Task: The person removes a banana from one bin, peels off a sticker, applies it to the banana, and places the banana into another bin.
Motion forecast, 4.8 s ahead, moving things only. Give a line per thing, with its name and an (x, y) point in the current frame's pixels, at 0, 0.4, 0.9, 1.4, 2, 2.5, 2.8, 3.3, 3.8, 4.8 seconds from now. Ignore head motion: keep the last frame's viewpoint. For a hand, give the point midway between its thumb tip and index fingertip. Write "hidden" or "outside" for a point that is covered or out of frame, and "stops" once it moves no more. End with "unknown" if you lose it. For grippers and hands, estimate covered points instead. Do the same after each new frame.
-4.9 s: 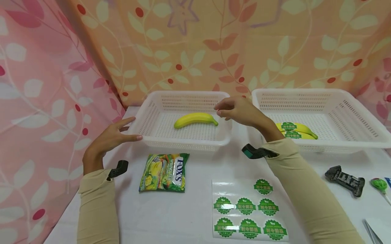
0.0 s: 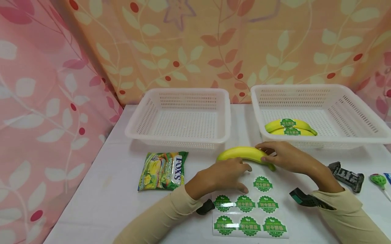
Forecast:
round green sticker: (263, 184) (263, 184) (260, 175) (261, 173) (262, 168) (254, 162) (253, 162) (253, 163) (250, 159) (244, 158)
white sheet of green stickers: (249, 207) (249, 207) (245, 198) stops
left hand: (249, 183) (248, 188) (247, 178) (251, 173) (257, 174) (255, 154) (254, 155) (253, 157) (249, 159) (246, 158)
right hand: (257, 155) (258, 155) (259, 168) (261, 179) (267, 171) (260, 168) (258, 168) (258, 162) (254, 157) (247, 155)

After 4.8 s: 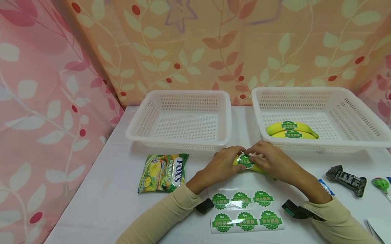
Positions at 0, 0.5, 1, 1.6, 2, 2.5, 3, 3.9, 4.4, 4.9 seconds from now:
yellow banana: (246, 162) (246, 161) (246, 162) (268, 165) (307, 153) (318, 147) (313, 118) (292, 114) (290, 116) (288, 118)
round green sticker: (245, 161) (245, 161) (245, 161) (270, 164) (309, 152) (320, 146) (315, 117) (291, 112) (289, 115) (287, 117)
left hand: (246, 160) (244, 162) (243, 164) (248, 155) (260, 159) (272, 128) (269, 129) stops
right hand: (248, 158) (245, 164) (246, 165) (276, 166) (319, 156) (328, 150) (325, 124) (301, 116) unknown

